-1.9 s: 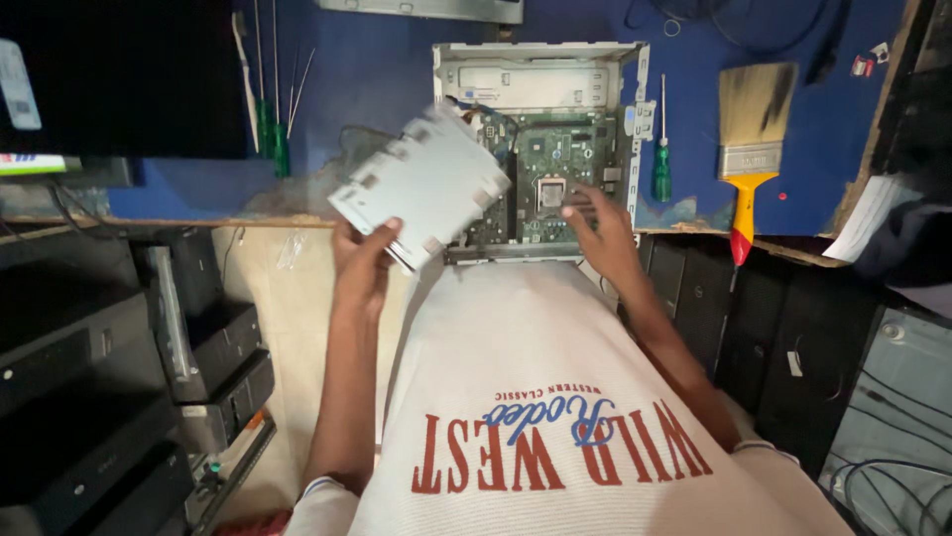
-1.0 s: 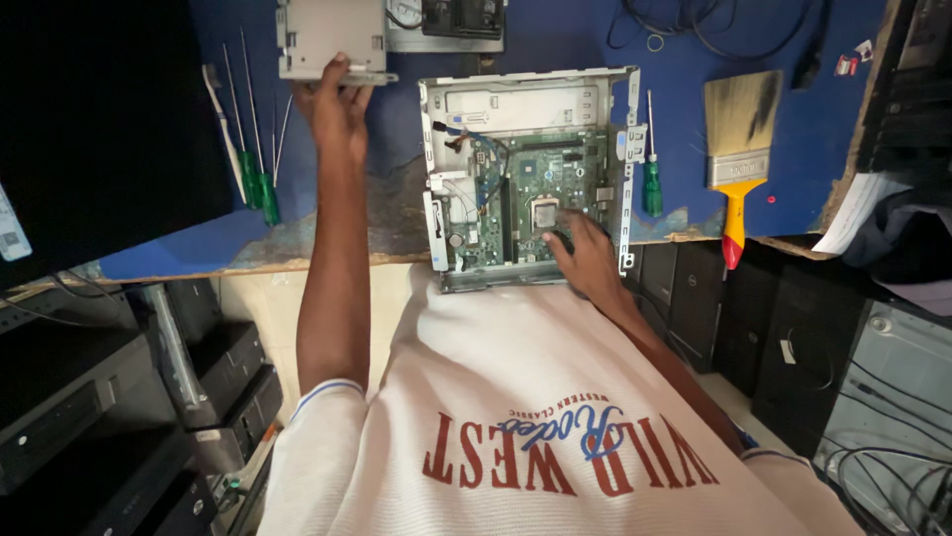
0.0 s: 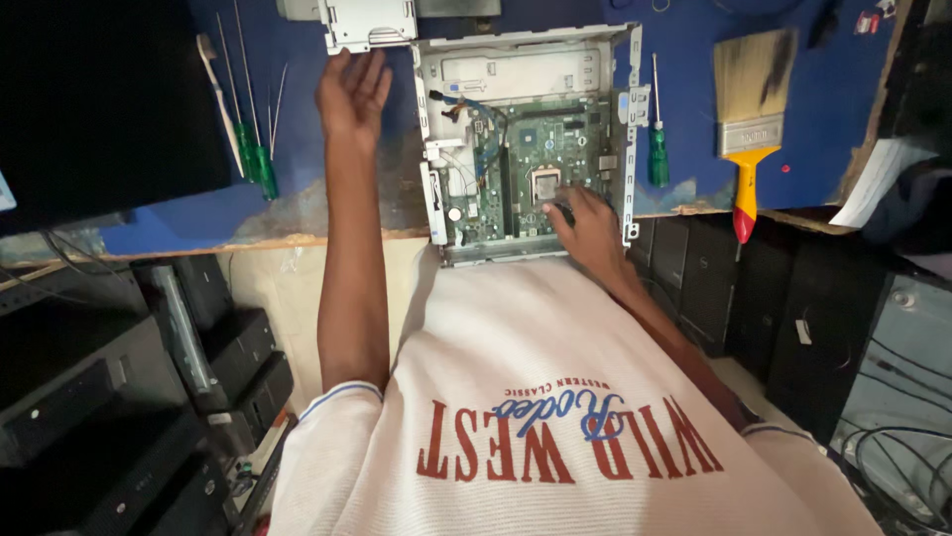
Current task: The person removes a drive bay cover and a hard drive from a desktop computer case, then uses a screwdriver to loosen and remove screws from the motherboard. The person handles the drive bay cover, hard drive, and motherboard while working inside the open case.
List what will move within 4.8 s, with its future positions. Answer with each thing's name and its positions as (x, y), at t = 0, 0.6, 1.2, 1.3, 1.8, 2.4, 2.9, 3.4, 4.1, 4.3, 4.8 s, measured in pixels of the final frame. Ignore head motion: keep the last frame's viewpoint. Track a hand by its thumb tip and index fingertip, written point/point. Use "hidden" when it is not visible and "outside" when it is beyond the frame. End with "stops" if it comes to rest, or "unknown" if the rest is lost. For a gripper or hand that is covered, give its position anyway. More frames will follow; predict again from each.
left hand: (341, 55)/(349, 46) (440, 197)/(425, 183) (447, 209)/(429, 182) (448, 209)/(428, 179) (445, 228)/(425, 181) stops
right hand: (548, 208)/(560, 194) (548, 218)/(557, 208) (547, 219)/(557, 209) (548, 218)/(558, 209) (548, 218)/(558, 208) (549, 218)/(557, 210) (548, 218)/(556, 210) (549, 218)/(557, 210) (554, 219)/(561, 209) (570, 216)/(572, 204) (581, 205)/(585, 196)

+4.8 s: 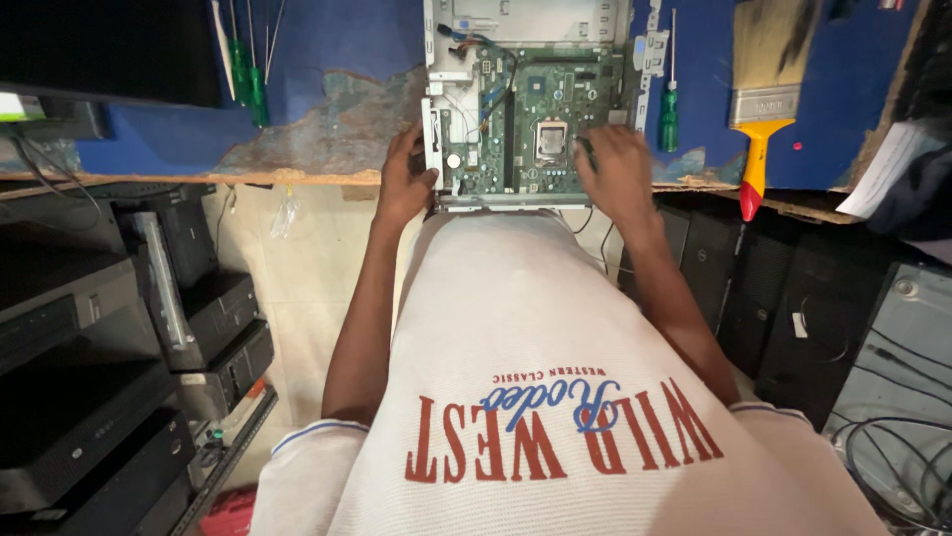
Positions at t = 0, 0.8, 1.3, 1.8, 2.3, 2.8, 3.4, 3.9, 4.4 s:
green RAM stick: (515, 140) (515, 140) (515, 140) (515, 140) (515, 140) (509, 141) (502, 123) (543, 150) (489, 170)
left hand: (433, 173)/(421, 118) (431, 172)/(420, 126) (430, 172)/(422, 125) (446, 156)/(417, 121) (451, 140)/(412, 117) (450, 141)/(413, 120) (451, 142)/(411, 121) (449, 140)/(412, 122) (430, 124)/(464, 133)
right hand: (581, 147)/(586, 137) (544, 107)/(517, 86) (533, 100)/(517, 82) (502, 97)/(519, 98) (508, 100)/(517, 93) (505, 99)/(515, 104) (503, 117)/(512, 123) (571, 142)/(573, 159) (551, 191)/(542, 182)

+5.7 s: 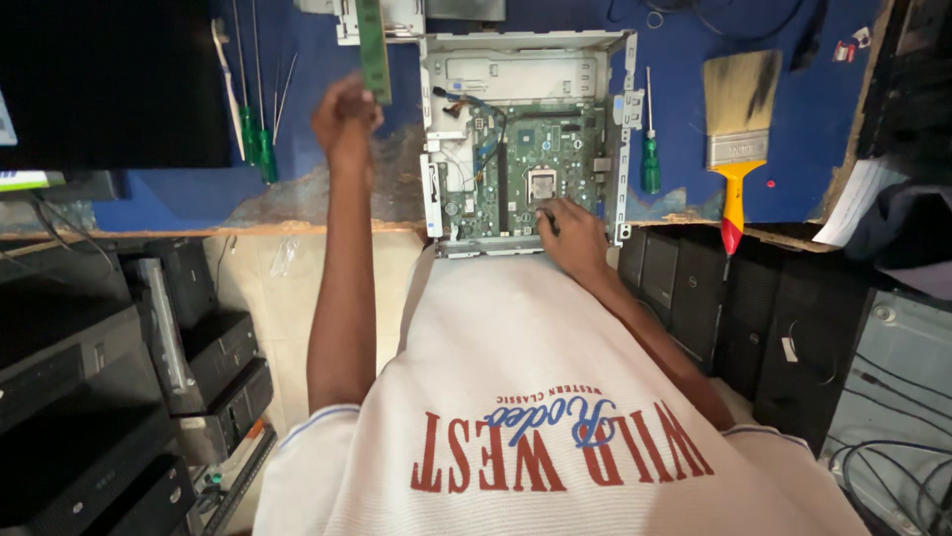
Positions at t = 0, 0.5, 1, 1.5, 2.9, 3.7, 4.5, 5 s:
multicolored drive power cable: (480, 109) (480, 109) (480, 109) (480, 109) (483, 126) (481, 124) (477, 134) (474, 135)
left hand: (370, 95)/(361, 77) (402, 130)/(393, 107) (432, 197)/(422, 173) (462, 204)/(461, 190) (486, 183)/(470, 171) (442, 188)/(421, 162) (442, 178)/(422, 146) (442, 181)/(421, 149)
right hand: (542, 214)/(542, 205) (542, 215)/(545, 210) (539, 216)/(540, 208) (537, 218)/(539, 207) (487, 168)/(499, 172) (472, 172)/(481, 170) (481, 178)/(491, 181) (480, 182)/(491, 185)

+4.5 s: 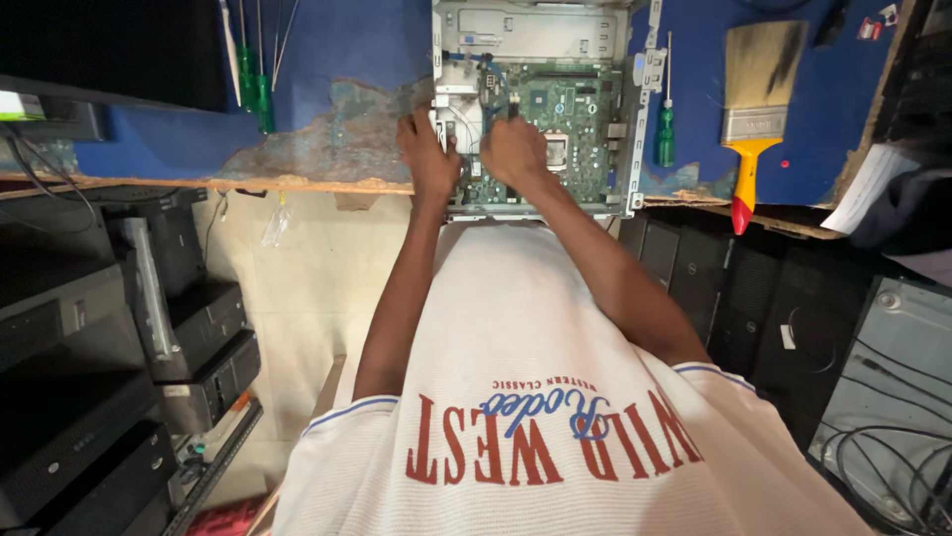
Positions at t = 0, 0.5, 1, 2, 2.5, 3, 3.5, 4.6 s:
multicolored drive power cable: (489, 92) (487, 93) (477, 117) (487, 101) (494, 91) (397, 12) outside hidden
blue SATA data cable: (483, 61) (483, 61) (483, 61) (483, 61) (483, 61) (483, 61) (483, 61) (512, 26)
left hand: (450, 139)/(431, 104) (449, 143)/(429, 107) (453, 140)/(431, 105) (458, 148)/(427, 106) (504, 93)/(500, 69) (408, 41)/(383, 3) outside (487, 152)/(458, 85)
right hand: (490, 142)/(500, 146) (489, 146)/(500, 150) (474, 143)/(489, 142) outside (526, 152)/(538, 150) (586, 103)/(606, 85) (585, 117)/(599, 106) (490, 100)/(500, 89)

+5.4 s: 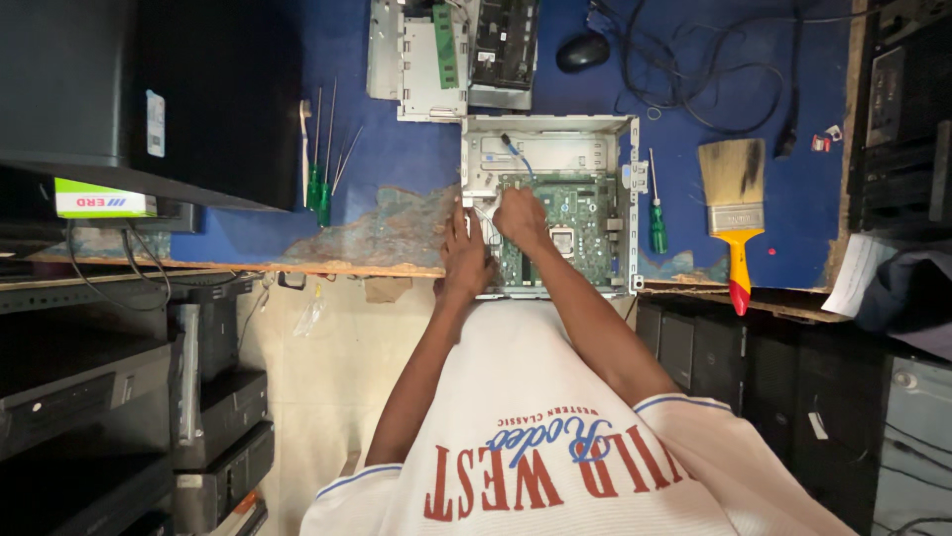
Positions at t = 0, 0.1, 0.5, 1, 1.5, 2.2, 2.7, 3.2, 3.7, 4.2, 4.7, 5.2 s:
blue SATA data cable: (527, 165) (530, 166) (530, 168) (532, 170) (516, 167) (483, 246) (428, 176) outside hidden hidden hidden hidden
left hand: (495, 263)/(470, 211) (492, 265)/(470, 211) (489, 265)/(471, 212) (493, 269)/(471, 213) (489, 260)/(471, 210) (479, 224)/(480, 227) (425, 157)/(417, 172) outside outside outside (383, 65)/outside (454, 226)/(451, 219)
right hand: (504, 212)/(507, 207) (503, 214)/(507, 212) (498, 213)/(507, 200) (503, 217)/(510, 207) (501, 225)/(507, 225) (494, 292)/(486, 270) (571, 248)/(581, 227) (581, 235)/(585, 224) (786, 179)/(808, 153) (832, 44)/(850, 22) (761, 101)/(773, 87) (657, 220)/(675, 224)

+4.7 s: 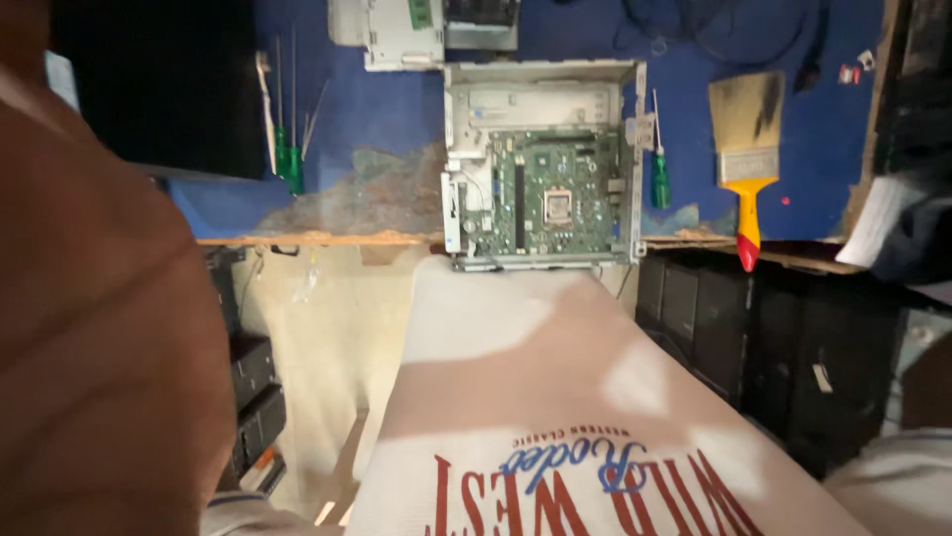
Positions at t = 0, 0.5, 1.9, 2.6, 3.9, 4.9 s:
green-handled screwdriver: (659, 161) (659, 161) (667, 222) (625, 247) (608, 259) (596, 265)
left hand: (293, 138)/(276, 49) (438, 243)/(434, 236) (453, 269)/(446, 269) stops
right hand: (740, 101)/(753, 85) (650, 218)/(669, 220) (691, 228)/(708, 230) (656, 278)/(676, 280) (625, 278)/(643, 282) (620, 301)/(630, 291)

